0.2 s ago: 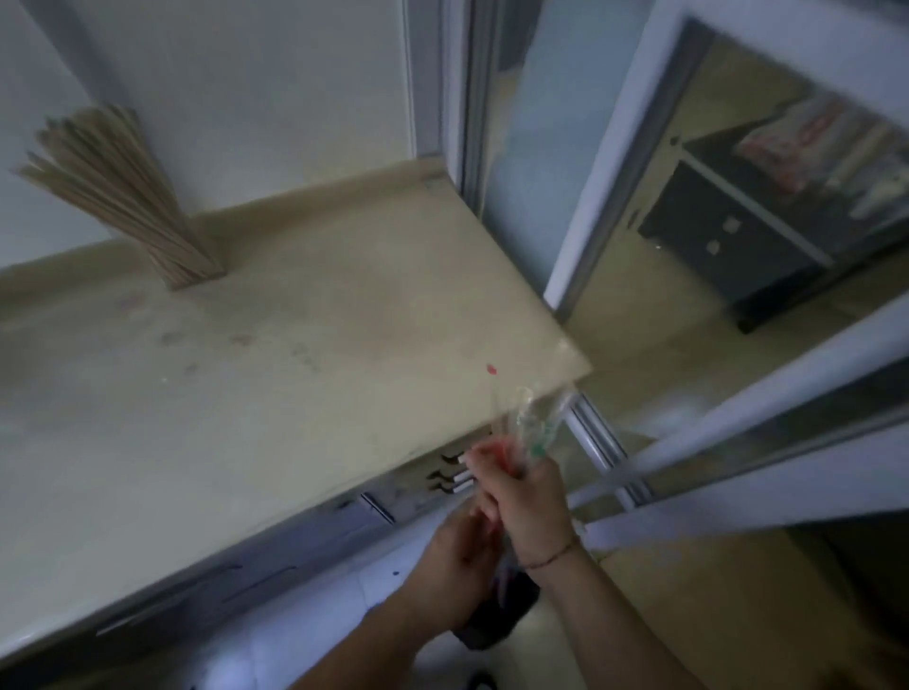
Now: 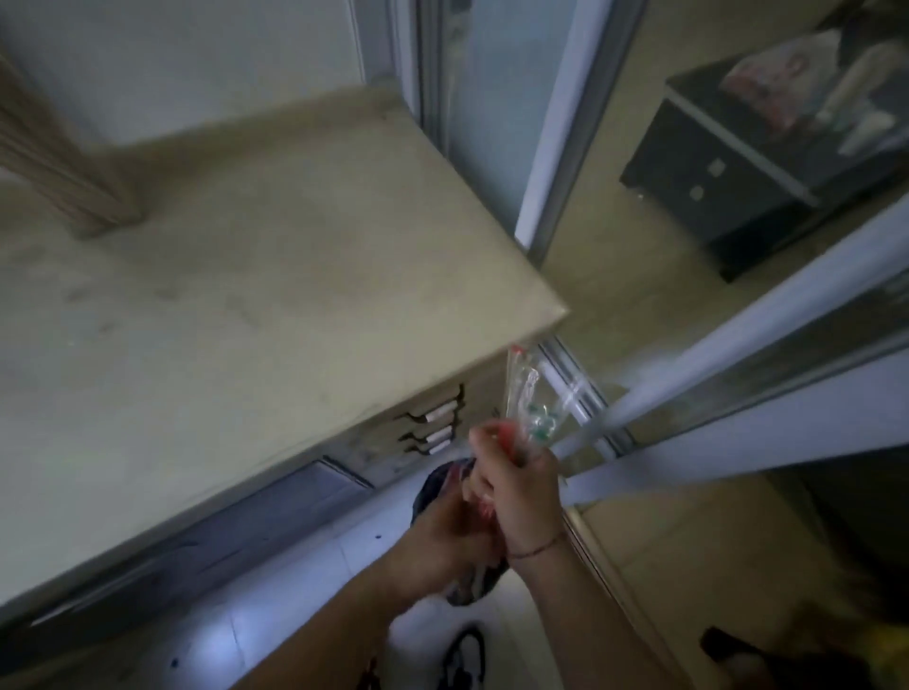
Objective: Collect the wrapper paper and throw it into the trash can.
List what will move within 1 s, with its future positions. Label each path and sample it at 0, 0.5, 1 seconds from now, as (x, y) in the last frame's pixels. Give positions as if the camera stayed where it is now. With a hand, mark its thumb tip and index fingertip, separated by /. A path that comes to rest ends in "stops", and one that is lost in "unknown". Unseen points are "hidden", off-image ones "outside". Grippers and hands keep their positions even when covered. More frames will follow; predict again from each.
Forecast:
bunch of clear and red plastic wrappers: (520, 434) (518, 509) (472, 511)
left hand: (496, 549)/(504, 516) (508, 552)/(502, 532) (447, 562)/(435, 545)
right hand: (469, 433)/(470, 448) (502, 502)/(509, 522) (456, 521)/(465, 529)

